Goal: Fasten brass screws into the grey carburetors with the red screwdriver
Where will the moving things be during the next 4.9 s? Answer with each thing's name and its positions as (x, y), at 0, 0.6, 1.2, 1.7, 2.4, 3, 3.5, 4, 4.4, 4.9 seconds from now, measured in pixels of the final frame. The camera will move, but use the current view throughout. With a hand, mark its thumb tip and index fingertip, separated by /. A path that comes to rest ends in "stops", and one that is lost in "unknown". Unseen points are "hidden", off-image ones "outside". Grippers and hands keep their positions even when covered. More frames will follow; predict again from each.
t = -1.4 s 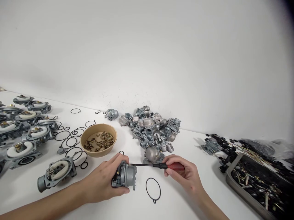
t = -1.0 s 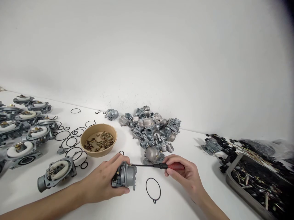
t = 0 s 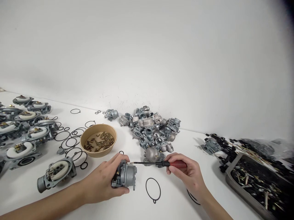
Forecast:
red-handled screwdriver: (165, 164) (165, 160) (192, 162) (188, 162) (189, 164) (190, 163) (189, 164) (181, 160) (168, 164) (165, 165)
right hand: (170, 165)/(170, 163) (170, 162)/(175, 155) (197, 157)/(207, 144) (193, 158)/(199, 145) (195, 159)/(199, 146) (196, 160)/(201, 146) (193, 159)/(198, 145) (192, 155)/(192, 151) (176, 163)/(175, 162) (173, 164)/(172, 164)

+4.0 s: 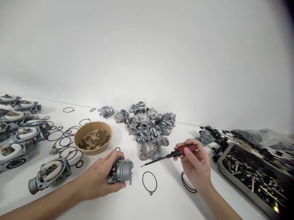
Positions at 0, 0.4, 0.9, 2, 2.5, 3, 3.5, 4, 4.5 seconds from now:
red-handled screwdriver: (175, 153) (163, 158) (160, 159) (159, 160) (157, 160) stops
right hand: (186, 148)/(186, 143) (170, 156)/(170, 156) (168, 157)/(166, 158) (165, 158)/(165, 159) (162, 160)/(164, 159) (161, 157)/(163, 158) (161, 156)/(160, 157) (165, 154)/(160, 159) (163, 161)/(160, 160)

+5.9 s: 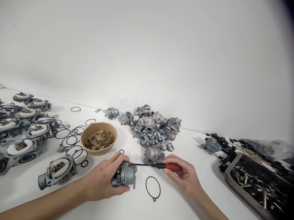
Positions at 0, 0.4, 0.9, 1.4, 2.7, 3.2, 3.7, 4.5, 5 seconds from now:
red-handled screwdriver: (161, 166) (163, 165) (164, 164) (164, 165) (167, 164) (167, 163) (167, 164) stops
right hand: (164, 168)/(162, 164) (166, 166)/(165, 163) (167, 166)/(165, 163) (167, 165)/(165, 162) (171, 161)/(169, 162) stops

